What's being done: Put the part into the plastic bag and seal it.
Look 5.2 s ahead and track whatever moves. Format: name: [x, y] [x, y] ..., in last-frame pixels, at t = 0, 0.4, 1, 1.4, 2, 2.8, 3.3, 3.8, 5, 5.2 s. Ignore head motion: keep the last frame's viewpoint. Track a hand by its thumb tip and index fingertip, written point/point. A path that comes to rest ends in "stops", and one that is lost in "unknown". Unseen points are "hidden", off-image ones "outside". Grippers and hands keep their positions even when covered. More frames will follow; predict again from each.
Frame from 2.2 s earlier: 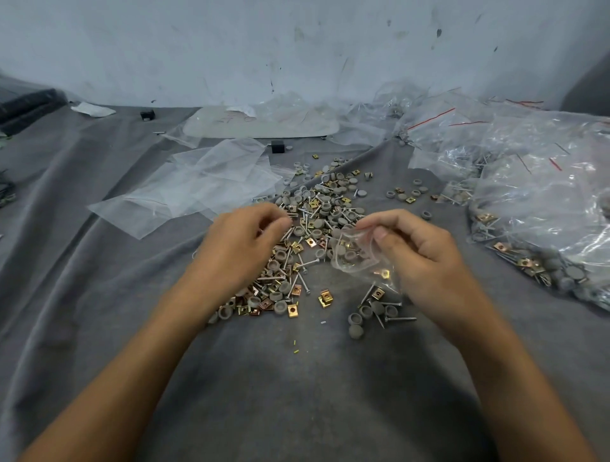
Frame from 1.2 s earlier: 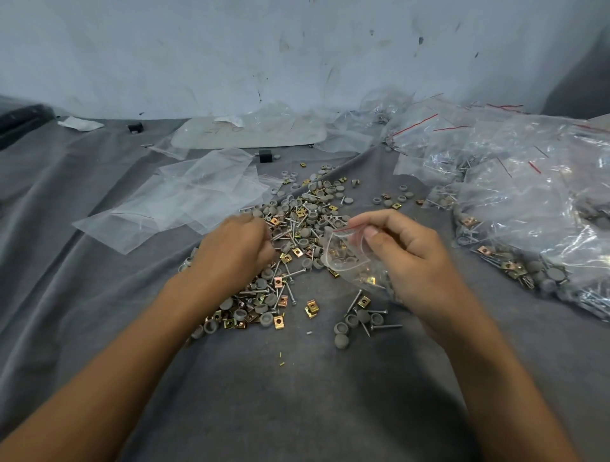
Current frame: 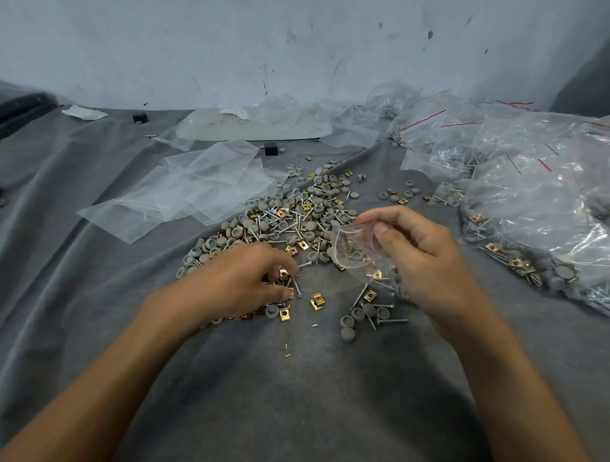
clear zip bag with red stripe: [366, 257] [363, 258] [351, 262] [351, 262] [361, 257] [359, 258] [379, 249] stops
silver screw: hidden hidden hidden hidden hidden hidden hidden hidden [337, 289] [326, 311]
left hand: [293, 292]/[302, 273] [294, 289]/[296, 280] [319, 255]/[312, 261] [329, 240]/[337, 230] [314, 295]/[297, 275] [330, 237]/[321, 230] [371, 313]/[373, 289] [385, 309]/[371, 292] [326, 297]/[306, 297] [316, 285]/[309, 287]
right hand: [378, 227]/[358, 221] [373, 228]/[353, 223] [359, 236]/[339, 233] [363, 235]/[343, 231] [373, 229]/[353, 225] [373, 227]/[354, 223] [395, 213]/[377, 206] [393, 214]/[375, 208] stops

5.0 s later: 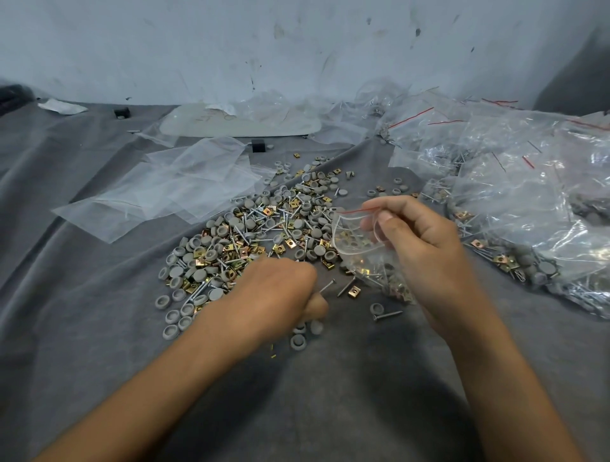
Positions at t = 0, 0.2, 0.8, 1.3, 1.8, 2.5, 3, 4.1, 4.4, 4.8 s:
clear zip bag with red stripe: [369, 250] [368, 250] [351, 255] [356, 254] [344, 256] [358, 258] [303, 236] [308, 261] [309, 251] [305, 232]
silver screw: [324, 288] [312, 310] [312, 310] [316, 308] [311, 236] hidden hidden hidden hidden hidden
left hand: [313, 296]/[293, 296] [303, 284]/[296, 285] [327, 259]/[314, 268] [315, 301]/[302, 302] [310, 251]/[301, 256] [330, 230]/[336, 218] [303, 178]/[303, 189] [327, 201]/[328, 209] [312, 188]/[311, 196] [284, 169]/[283, 182]
right hand: [380, 214]/[362, 210] [379, 214]/[360, 209] [360, 222]/[341, 217] [368, 220]/[348, 215] [351, 230]/[332, 225] [378, 208]/[357, 200] [343, 228]/[343, 229] [342, 221]/[348, 221] [363, 213]/[369, 220] [383, 205]/[386, 210]

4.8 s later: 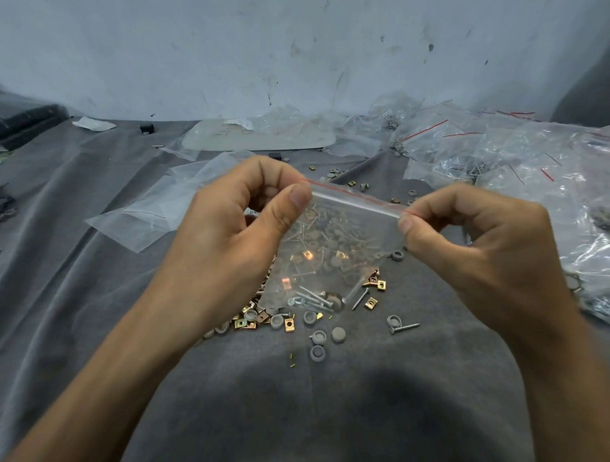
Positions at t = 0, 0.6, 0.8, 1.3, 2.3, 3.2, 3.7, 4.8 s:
clear zip bag with red stripe: [332, 248] [428, 216] outside [585, 195] stops
clear zip bag with red stripe: hidden hidden hidden [236, 188] [248, 235] [274, 275] [280, 258] [346, 241]
left hand: [309, 188]/[308, 199] [272, 192]/[276, 200] [250, 210]/[264, 212] [206, 206]/[213, 201] [214, 198]/[228, 213] [220, 235]/[222, 251] [240, 246]/[250, 269] [335, 320]/[319, 278]
right hand: [402, 220]/[405, 225] [501, 175]/[497, 181] outside [390, 252]/[378, 237] [346, 232]/[338, 218] [321, 274]/[324, 265] [340, 252]/[337, 248] [376, 210]/[384, 231]

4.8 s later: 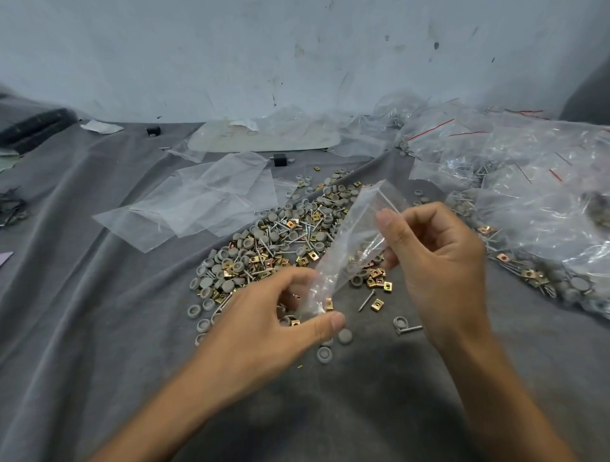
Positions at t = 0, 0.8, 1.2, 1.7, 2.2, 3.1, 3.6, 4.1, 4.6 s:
clear zip bag with red stripe: [353, 243] [393, 222] [453, 207] [448, 235] [379, 276] [363, 293] [363, 289] [362, 291] [367, 284]
left hand: [342, 322]/[326, 280] [332, 318]/[336, 299] [361, 280]/[348, 250] [365, 273]/[354, 269] [294, 272]/[301, 263] [319, 297]/[331, 269] [318, 302]/[332, 265] [318, 282]/[324, 258] [335, 273]/[341, 261]
right hand: [383, 212]/[391, 233] [439, 196]/[440, 207] [497, 182]/[515, 174] [462, 202]/[468, 192] [372, 262]/[360, 246] [347, 277]/[335, 261] [351, 277]/[338, 258] [351, 278]/[338, 259] [361, 269]/[349, 253]

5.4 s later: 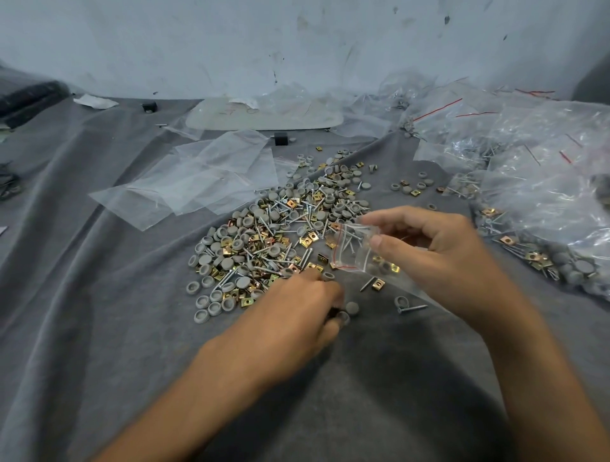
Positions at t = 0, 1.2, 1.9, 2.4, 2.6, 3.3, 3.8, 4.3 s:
clear zip bag with red stripe: [376, 261] [375, 265] [395, 248] [396, 249] [395, 250] [384, 261] [380, 262] [403, 240]
left hand: [348, 316]/[343, 303] [343, 255]/[335, 244] [306, 232]/[308, 231] [320, 264]/[322, 252] [320, 266]/[322, 256] [334, 239]/[325, 238] [339, 238]/[342, 231] [330, 248]/[328, 251]
right hand: [372, 241]/[361, 223] [366, 247]/[354, 230] [390, 222]/[382, 203] [393, 220]/[386, 202] [391, 221]/[383, 203] [379, 234]/[368, 215] [374, 240]/[361, 222] [405, 208]/[402, 191]

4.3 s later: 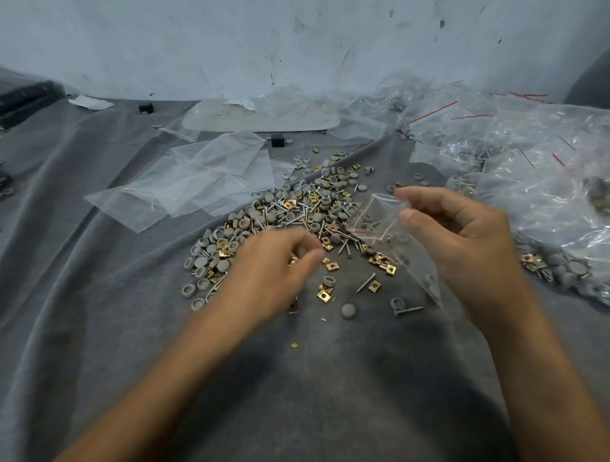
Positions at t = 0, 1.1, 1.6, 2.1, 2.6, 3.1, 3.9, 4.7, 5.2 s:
clear zip bag with red stripe: [398, 242] [391, 249] [388, 254] [372, 268] [393, 247] [394, 247] [382, 256] [407, 232] [409, 231]
left hand: [326, 250]/[324, 253] [336, 285]/[327, 281] [316, 264]/[315, 263] [347, 244]/[340, 243] [319, 231]/[327, 224] [336, 263]/[344, 251] [341, 240]/[344, 235] [369, 253]/[349, 224] [331, 245]/[320, 235]
right hand: [400, 210]/[398, 193] [391, 221]/[385, 201] [386, 226]/[379, 208] [365, 245]/[355, 230] [393, 221]/[386, 203] [394, 221]/[388, 201] [376, 231]/[370, 213] [422, 198]/[420, 182] [424, 198]/[422, 178]

